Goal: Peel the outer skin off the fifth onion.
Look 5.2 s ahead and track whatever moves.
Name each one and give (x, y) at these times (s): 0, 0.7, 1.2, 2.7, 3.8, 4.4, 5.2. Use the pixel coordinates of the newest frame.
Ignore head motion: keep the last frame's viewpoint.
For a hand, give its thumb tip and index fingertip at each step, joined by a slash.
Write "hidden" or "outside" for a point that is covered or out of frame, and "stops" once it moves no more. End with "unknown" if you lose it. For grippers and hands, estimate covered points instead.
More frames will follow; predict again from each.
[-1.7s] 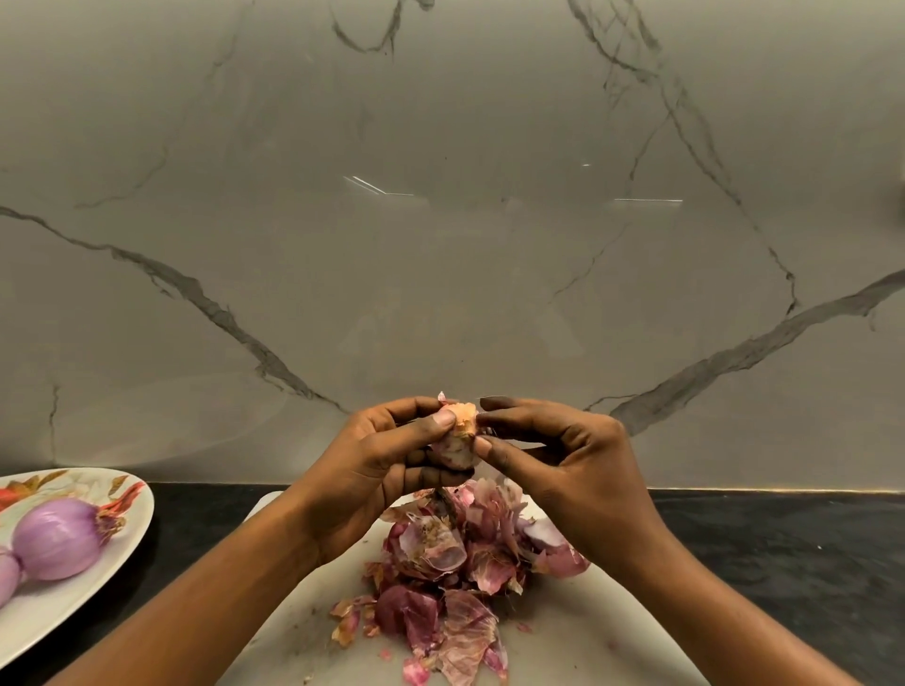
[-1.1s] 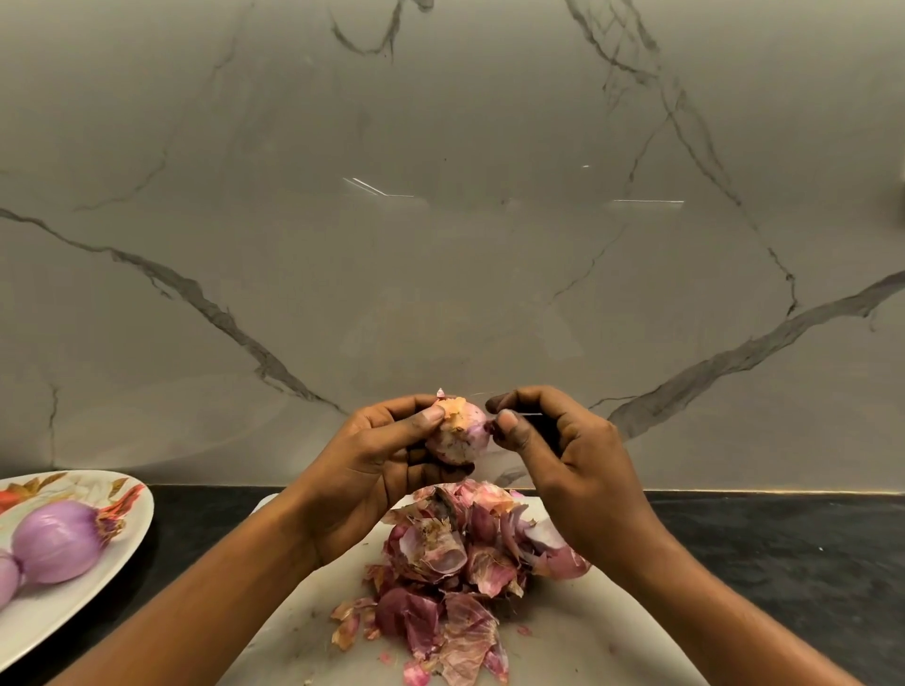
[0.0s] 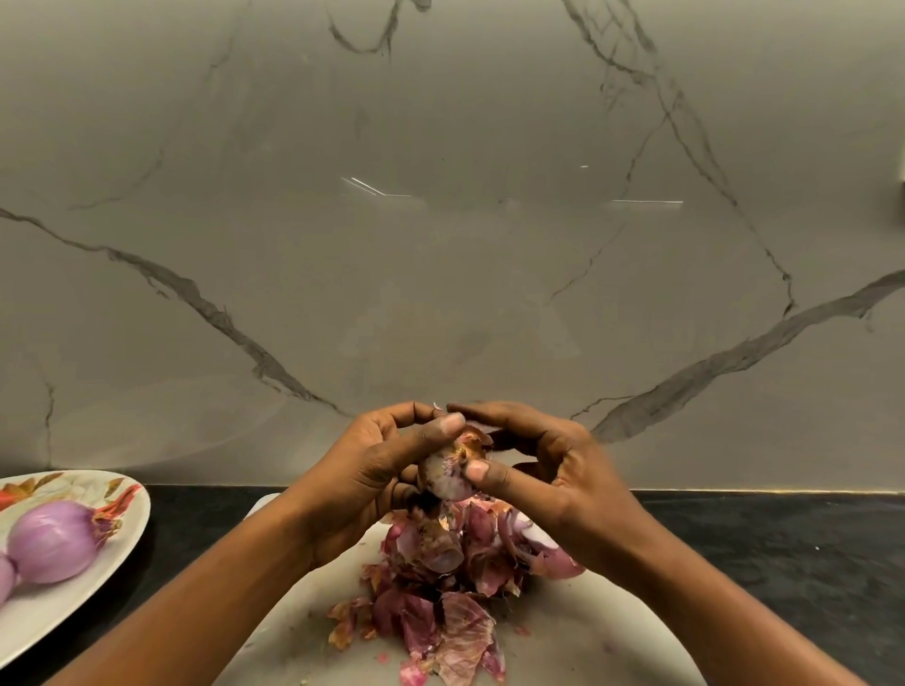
small red onion: (452, 464) (455, 427) (446, 409) (458, 432) (447, 414) (465, 436) (457, 424)
left hand: (459, 419)/(461, 430) (454, 434)/(478, 402) (428, 401)/(468, 412) (460, 433)/(466, 414) (440, 422)/(460, 386) (464, 462)/(477, 404) (462, 455)/(460, 398)
right hand: (473, 469)/(457, 409) (501, 433)/(495, 413) (515, 435)/(513, 419) (489, 440)/(483, 411) (498, 451)/(486, 445) (494, 442)/(484, 418) (490, 433)/(488, 407)

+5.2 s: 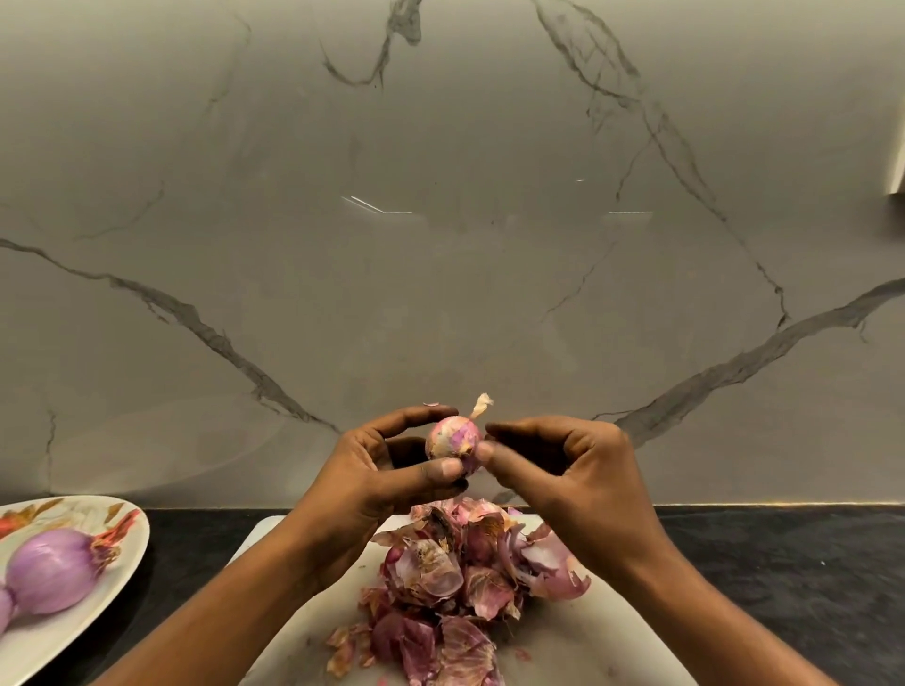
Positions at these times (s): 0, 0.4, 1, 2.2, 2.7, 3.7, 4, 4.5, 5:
small red onion: (454, 444) (452, 441) (460, 436) (457, 425) (458, 431) (432, 437) (423, 422) (430, 444) (457, 449)
left hand: (459, 476)/(456, 418) (461, 482)/(450, 414) (462, 464)/(458, 410) (442, 430)/(481, 432) (442, 424)/(485, 426) (415, 399)/(448, 475) (433, 414)/(452, 391) (429, 428)/(458, 427) (443, 440)/(461, 438)
right hand: (487, 453)/(484, 427) (487, 461)/(482, 429) (514, 432)/(511, 429) (503, 433)/(484, 438) (482, 456)/(475, 443) (489, 447)/(472, 447) (494, 463)/(489, 457) (477, 477)/(479, 457) (474, 466)/(467, 440)

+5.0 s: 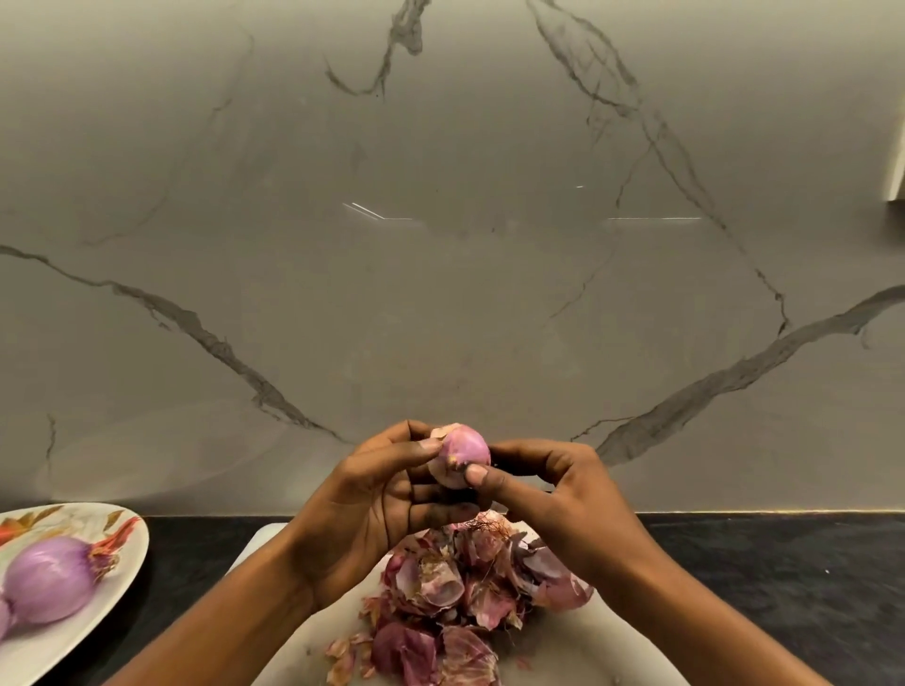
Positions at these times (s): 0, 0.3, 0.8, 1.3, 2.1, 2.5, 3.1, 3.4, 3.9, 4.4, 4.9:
small red onion: (458, 455) (468, 454) (470, 453) (476, 459) (460, 431) (452, 425) (452, 433) (457, 456) (466, 476) (463, 469) (462, 460)
left hand: (444, 446)/(461, 445) (469, 479)/(461, 444) (468, 482)/(461, 445) (476, 487)/(464, 449) (445, 431)/(467, 426) (436, 423)/(471, 426) (442, 426)/(461, 411) (444, 439)/(464, 431) (456, 456)/(471, 448) (451, 450)/(470, 444) (444, 441)/(466, 436)
right hand: (476, 473)/(468, 447) (487, 458)/(471, 454) (492, 465)/(475, 454) (497, 466)/(478, 453) (505, 441)/(492, 445) (501, 454)/(494, 463) (499, 479)/(485, 477) (488, 469)/(483, 430) (489, 476)/(481, 444) (493, 470)/(485, 448) (515, 461)/(495, 450)

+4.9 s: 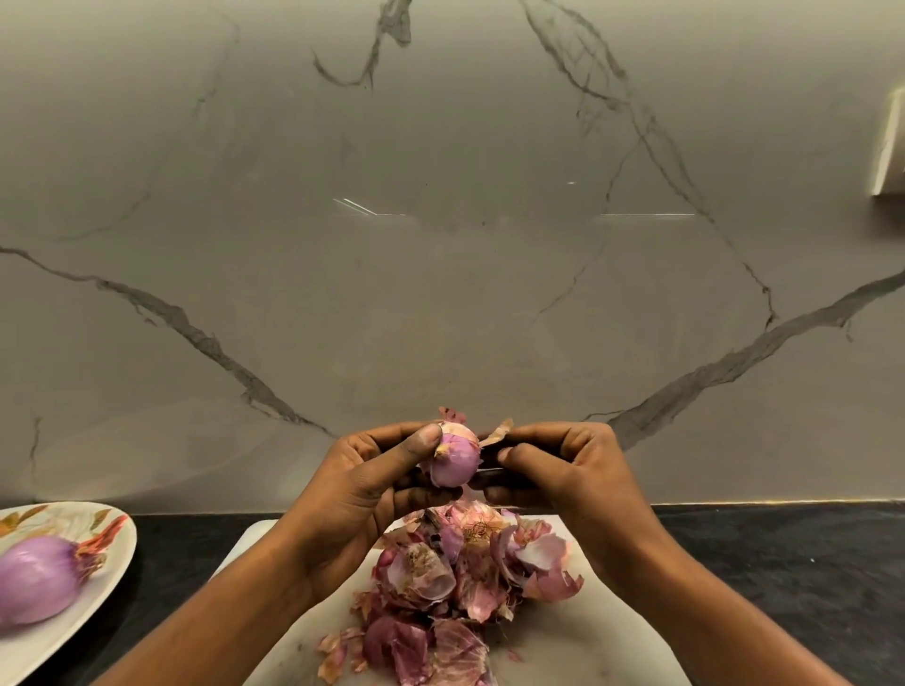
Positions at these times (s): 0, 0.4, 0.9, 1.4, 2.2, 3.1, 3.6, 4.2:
small red onion: (452, 454) (452, 449) (452, 450) (444, 445) (452, 442) (439, 442) (451, 451) (453, 461)
left hand: (435, 435)/(457, 430) (435, 440)/(449, 426) (429, 434)/(452, 428) (423, 433)/(456, 432) (435, 431)/(466, 433) (458, 454)/(455, 425) (465, 469)/(466, 434) (464, 504)/(456, 438)
right hand: (505, 455)/(486, 444) (486, 464)/(482, 443) (493, 451)/(484, 448) (501, 445)/(494, 450) (485, 461)/(481, 435) (491, 455)/(481, 432) (503, 436)/(488, 433) (474, 469)/(472, 462)

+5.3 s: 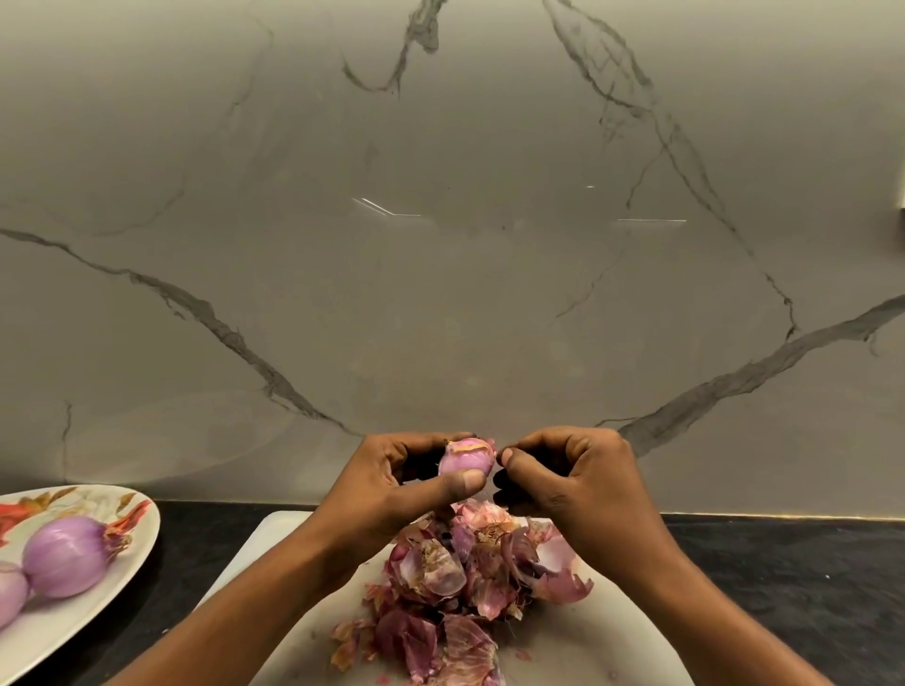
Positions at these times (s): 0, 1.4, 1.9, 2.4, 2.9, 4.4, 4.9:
small red onion: (467, 463) (468, 460) (464, 463) (471, 481) (471, 470) (463, 478) (459, 455)
left hand: (477, 480)/(479, 441) (473, 492)/(476, 419) (467, 495)/(470, 435) (473, 503)/(478, 447) (471, 490)/(477, 437) (471, 512)/(463, 427) (461, 476)/(458, 424)
right hand: (509, 460)/(500, 466) (490, 480)/(477, 477) (493, 472)/(486, 435) (490, 475)/(478, 462) (509, 466)/(495, 445) (493, 470)/(481, 451) (510, 452)/(504, 443)

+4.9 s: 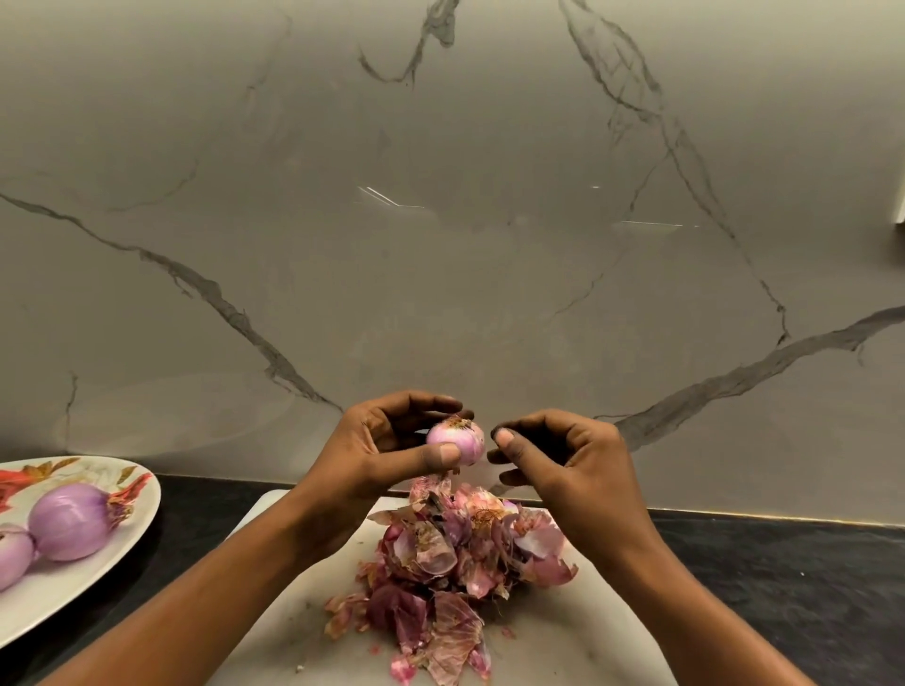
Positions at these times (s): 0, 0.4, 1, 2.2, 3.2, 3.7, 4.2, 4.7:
small red onion: (455, 441) (458, 443) (464, 464) (462, 451) (463, 443) (465, 451) (474, 456) (476, 464)
left hand: (457, 461)/(456, 412) (447, 429)/(461, 415) (461, 449)/(468, 442) (470, 476)/(469, 421) (466, 444)/(477, 423) (462, 461)/(471, 427) (470, 478)/(474, 437) (473, 472)/(485, 435)
right hand: (505, 441)/(499, 432) (479, 472)/(476, 417) (472, 477)/(470, 443) (512, 441)/(500, 436) (473, 465)/(474, 444) (482, 470)/(478, 437) (483, 458)/(470, 435) (513, 445)/(490, 438)

